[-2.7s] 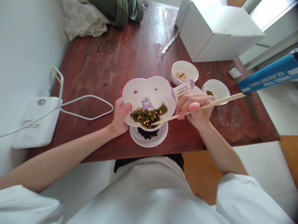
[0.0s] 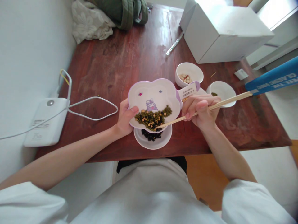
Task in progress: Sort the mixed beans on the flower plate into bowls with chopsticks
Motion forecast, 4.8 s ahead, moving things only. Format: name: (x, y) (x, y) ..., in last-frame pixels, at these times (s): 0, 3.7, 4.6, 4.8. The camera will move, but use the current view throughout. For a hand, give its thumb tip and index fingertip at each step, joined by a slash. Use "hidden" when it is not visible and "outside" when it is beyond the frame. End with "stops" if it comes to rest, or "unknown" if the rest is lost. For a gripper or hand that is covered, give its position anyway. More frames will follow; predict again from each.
pair of wooden chopsticks: (204, 111) (214, 106) (210, 107) (210, 107)
right hand: (200, 100)/(187, 120) (217, 93)/(194, 113) (216, 92)/(192, 114) (221, 92)/(193, 114)

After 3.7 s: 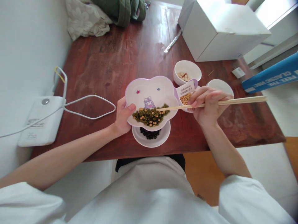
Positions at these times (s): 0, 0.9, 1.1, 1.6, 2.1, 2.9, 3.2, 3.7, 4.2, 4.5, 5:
pair of wooden chopsticks: (211, 104) (207, 105) (207, 105) (210, 104) (206, 106) (206, 109) (212, 107) (203, 107) (202, 108) (203, 108) (208, 110)
right hand: (214, 90)/(192, 110) (213, 90)/(190, 112) (218, 90)/(190, 112) (229, 88)/(193, 110) (214, 93)/(187, 115) (212, 101)/(190, 119) (217, 95)/(193, 117) (207, 97)/(185, 117) (208, 96)/(188, 117) (213, 96)/(191, 118) (221, 101)/(192, 120)

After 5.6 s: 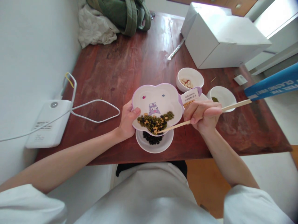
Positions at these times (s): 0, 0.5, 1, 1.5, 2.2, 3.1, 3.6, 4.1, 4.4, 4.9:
left hand: (144, 105)/(146, 105) (144, 105)/(145, 106) (142, 104)/(142, 108) (141, 103)/(141, 106) (141, 103)/(139, 109) (140, 103)/(137, 109) (141, 103)/(139, 108) stops
right hand: (216, 110)/(190, 127) (216, 111)/(191, 127) (216, 110)/(191, 127) (217, 107)/(191, 126) (220, 106)/(193, 125) (205, 118)/(184, 126) (209, 116)/(188, 126) (207, 117)/(185, 125) (205, 115)/(185, 124) (200, 121)/(183, 126)

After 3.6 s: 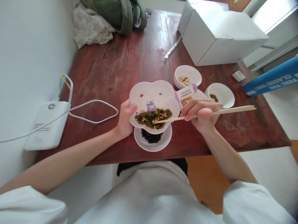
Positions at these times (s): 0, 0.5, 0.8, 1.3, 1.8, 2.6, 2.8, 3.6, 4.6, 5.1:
right hand: (206, 112)/(186, 124) (204, 114)/(183, 122) (202, 112)/(183, 122) (196, 118)/(181, 123) (198, 121)/(182, 125) (201, 118)/(185, 125) (203, 117)/(186, 124) (213, 102)/(190, 119) (211, 100)/(188, 118) (210, 100)/(188, 118)

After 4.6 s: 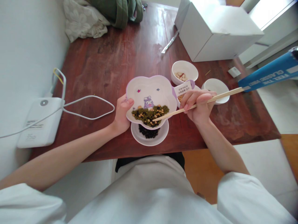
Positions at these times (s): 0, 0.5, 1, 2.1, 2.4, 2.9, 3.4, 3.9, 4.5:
pair of wooden chopsticks: (198, 105) (197, 105) (197, 105) (200, 105) (198, 108) (207, 106) (204, 105) (205, 106) (199, 107)
left hand: (133, 97)/(133, 105) (135, 97)/(138, 103) (135, 97)/(135, 105) (135, 97)/(134, 107) (135, 99)/(134, 106) (138, 100)/(130, 109) unknown
right hand: (206, 93)/(184, 112) (204, 93)/(184, 112) (204, 94)/(185, 113) (206, 92)/(186, 114) (202, 99)/(181, 117) (210, 95)/(187, 116) (201, 100)/(185, 117) (198, 105)/(183, 119) (188, 111)/(180, 118)

